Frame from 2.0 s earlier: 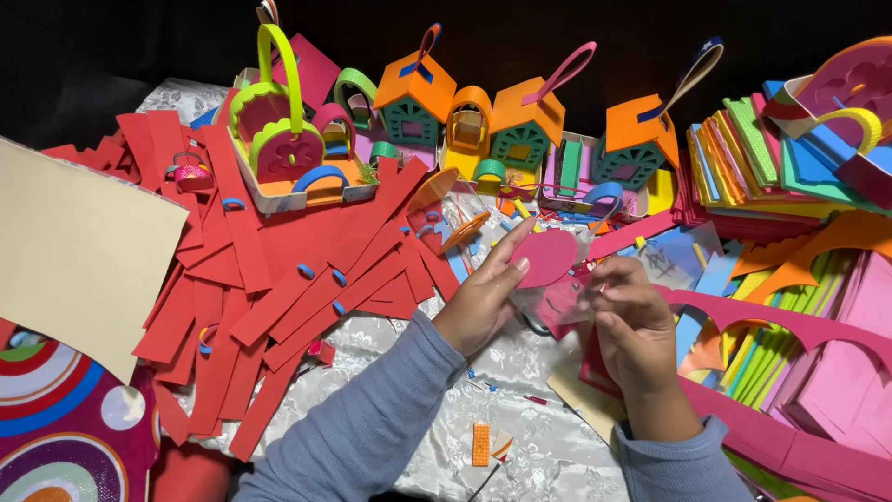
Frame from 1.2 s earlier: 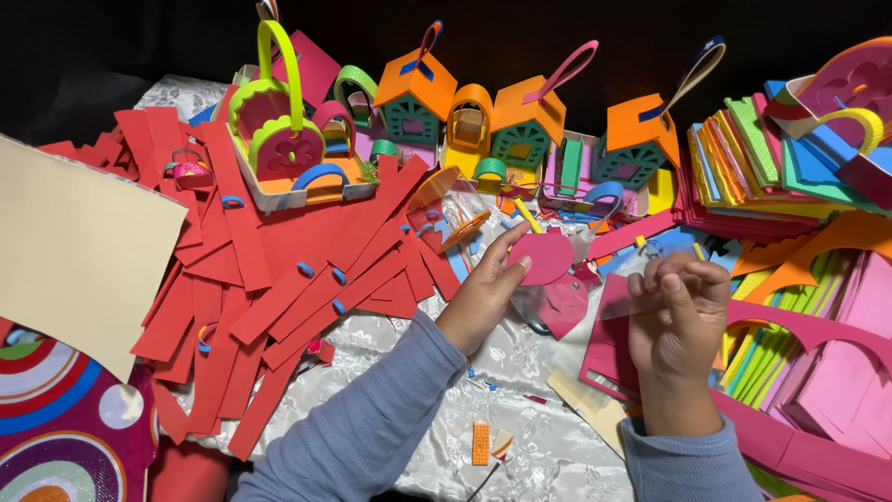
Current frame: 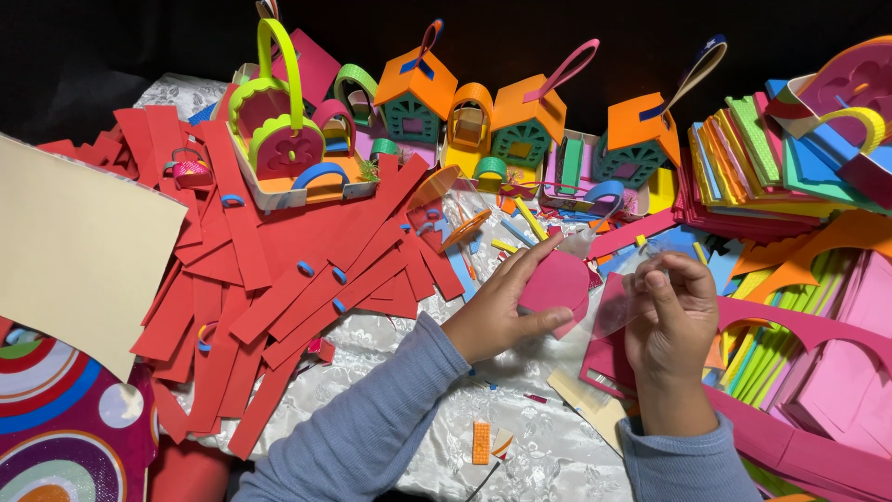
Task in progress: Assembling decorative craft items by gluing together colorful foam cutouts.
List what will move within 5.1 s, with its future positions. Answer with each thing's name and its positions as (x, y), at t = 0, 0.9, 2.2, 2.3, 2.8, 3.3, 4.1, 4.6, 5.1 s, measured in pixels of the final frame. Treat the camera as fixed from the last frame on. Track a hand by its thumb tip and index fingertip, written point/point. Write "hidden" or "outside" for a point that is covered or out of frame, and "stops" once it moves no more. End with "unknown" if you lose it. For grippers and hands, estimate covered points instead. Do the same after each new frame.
pink arch-shaped foam cutout: (553, 286) (552, 290) (550, 312) (549, 311) stops
clear plastic strip: (617, 307) (613, 308) (599, 319) (599, 319) (595, 320) (592, 320) (590, 322) (587, 322) (581, 326)
left hand: (567, 322)/(559, 233) (573, 336)/(558, 245) (566, 349)/(570, 274) (566, 341)/(569, 277) (569, 343)/(567, 279) (570, 339)/(567, 282) (559, 339)/(550, 275) (561, 334)/(546, 275) (554, 334)/(543, 281)
right hand: (651, 271)/(666, 261) (650, 274)/(664, 265) (615, 288)/(625, 272) (617, 286)/(628, 270) (615, 287)/(628, 272) (607, 291)/(619, 277) (602, 292)/(612, 278) (595, 294)/(605, 281) (589, 301)/(598, 287)

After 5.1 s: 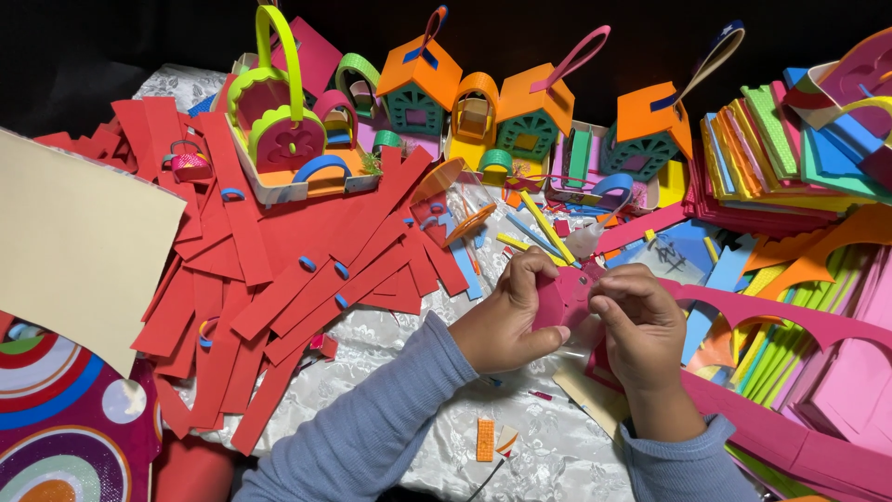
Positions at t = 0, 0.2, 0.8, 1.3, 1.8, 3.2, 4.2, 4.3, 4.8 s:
pink arch-shaped foam cutout: (549, 305) (549, 306) (547, 310) (548, 310) (548, 311) (546, 307) (536, 288) (539, 287) (543, 284)
left hand: (559, 332)/(549, 278) (559, 336)/(551, 282) (559, 341)/(549, 288) (559, 342)/(551, 287) (560, 343)/(555, 286) (552, 339)/(550, 282) (551, 294)/(531, 246) (546, 291)/(532, 243) (546, 295)/(524, 239)
right hand: (595, 298)/(605, 284) (594, 299)/(603, 284) (593, 305)/(602, 290) (591, 305)/(597, 295) (592, 301)/(566, 312) (585, 300)/(560, 308) (581, 312)/(581, 286) (585, 308)/(587, 283) (599, 306)/(601, 281)

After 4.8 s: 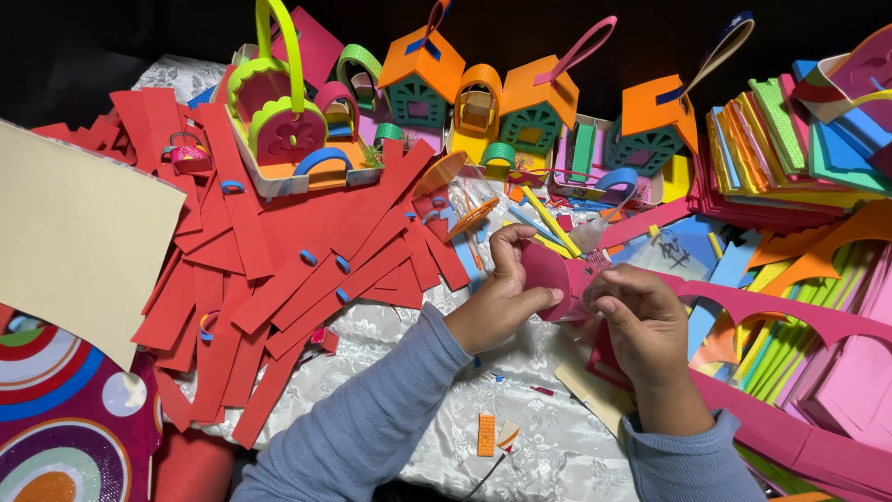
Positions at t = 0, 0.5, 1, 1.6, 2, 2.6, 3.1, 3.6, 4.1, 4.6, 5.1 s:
pink arch-shaped foam cutout: (546, 279) (567, 277) (557, 272) (560, 269) (558, 270) (560, 292) (571, 305) (583, 331) (581, 323) (579, 308) (578, 308)
clear plastic strip: (588, 304) (638, 259) (667, 260) (670, 259) (669, 259) (639, 313) (637, 309) (634, 302) (642, 285) (646, 281) (638, 274)
left hand: (549, 290)/(527, 233) (562, 284)/(527, 218) (549, 263)/(522, 206) (550, 257)/(529, 209) (547, 255)/(537, 203) (565, 272)/(568, 215) (575, 301)/(584, 245) (582, 340)/(595, 318) (578, 326)/(591, 306) (578, 308)/(584, 287) (578, 307)/(585, 291)
right hand: (602, 301)/(605, 276) (644, 287)/(659, 257) (663, 268)/(686, 244) (669, 266)/(700, 242) (687, 278)/(775, 237) (687, 313)/(661, 279) (668, 303)/(695, 237) (648, 309)/(664, 299) (636, 317)/(648, 295) (644, 305)/(668, 274) (634, 304)/(662, 263)

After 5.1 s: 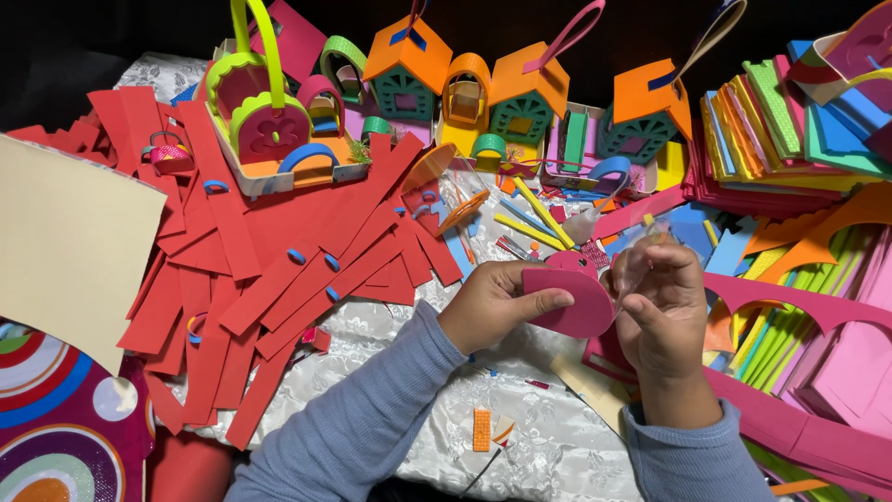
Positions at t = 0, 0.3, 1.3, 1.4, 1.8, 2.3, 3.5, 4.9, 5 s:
pink arch-shaped foam cutout: (570, 301) (567, 300) (561, 298) (560, 298) (558, 297) (554, 299) (555, 332) (555, 310) (554, 305)
clear plastic strip: (630, 265) (621, 266) (596, 258) (593, 257) (588, 256) (580, 258) (567, 289) (587, 296) (588, 297)
left hand: (570, 300)/(576, 283) (567, 298)/(574, 283) (563, 293)/(568, 283) (563, 294)/(568, 284) (561, 294)/(565, 285) (561, 295)/(565, 286) (563, 328)/(570, 326) (565, 278)/(564, 257) (560, 278)/(558, 255)
right hand: (627, 295)/(654, 252) (617, 298)/(641, 256) (609, 301)/(604, 284) (606, 301)/(601, 284) (602, 303)/(593, 282) (597, 314)/(589, 282) (595, 367)/(563, 289) (597, 337)/(573, 260) (596, 335)/(572, 256)

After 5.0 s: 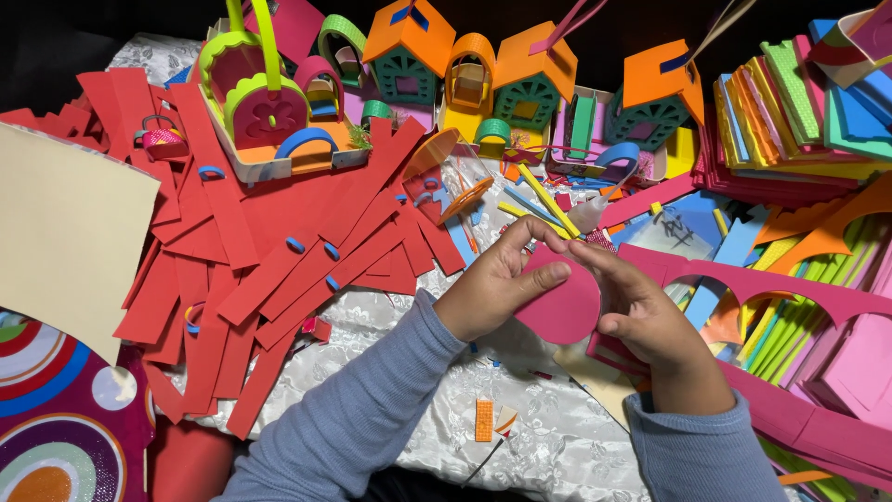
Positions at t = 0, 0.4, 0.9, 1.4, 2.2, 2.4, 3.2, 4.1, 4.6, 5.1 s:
pink arch-shaped foam cutout: (559, 297) (543, 266) (535, 253) (532, 248) (550, 215) (537, 205) (556, 237) stops
clear plastic strip: (594, 289) (562, 313) (531, 298) (523, 294) (561, 283) (542, 263) (574, 287) (586, 283) stops
white glue bottle with thin nozzle: (587, 213) (587, 213) (587, 213) (594, 211) (653, 212) (721, 228) (729, 259) (765, 264) (772, 264) (774, 263)
left hand: (567, 270)/(564, 246) (539, 232)/(532, 222) (523, 219)/(518, 193) (506, 214)/(507, 189) (547, 248)/(557, 221) (510, 216)/(526, 185) (531, 234)/(543, 248) (531, 235)/(543, 246) (531, 235)/(547, 243) (531, 235)/(550, 242)
right hand: (602, 328)/(578, 247) (641, 255)/(612, 220) (591, 248)/(582, 218) (601, 241)/(593, 216) (653, 224)/(655, 194) (735, 219)/(745, 211) (711, 257)/(706, 228) (772, 264)/(718, 253) (779, 261)/(725, 251) (783, 261)/(729, 250)

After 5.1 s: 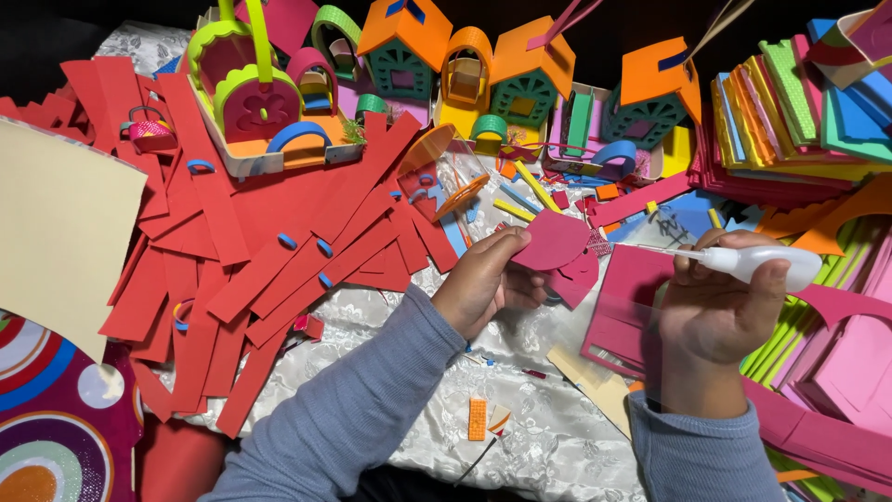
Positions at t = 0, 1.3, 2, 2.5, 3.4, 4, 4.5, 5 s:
pink arch-shaped foam cutout: (552, 240) (543, 286) (540, 311) (539, 313) (536, 325) (552, 236) stops
clear plastic strip: (578, 286) (505, 343) (492, 369) (490, 372) (480, 384) (589, 286) stops
white glue bottle with thin nozzle: (772, 266) (791, 283) (786, 286) (782, 286) (779, 278) (780, 273) (754, 271) (751, 270)
left hand: (528, 234)/(547, 241) (529, 256)/(543, 270) (532, 277)/(528, 292) (532, 280)/(530, 294) (534, 288)/(528, 307) (526, 229)/(540, 236) stops
right hand: (781, 264)/(727, 252) (806, 285)/(741, 269) (805, 291)/(736, 274) (798, 293)/(727, 277) (793, 282)/(728, 267) (789, 271)/(728, 260) (756, 269)/(707, 259) (752, 267)/(702, 260)

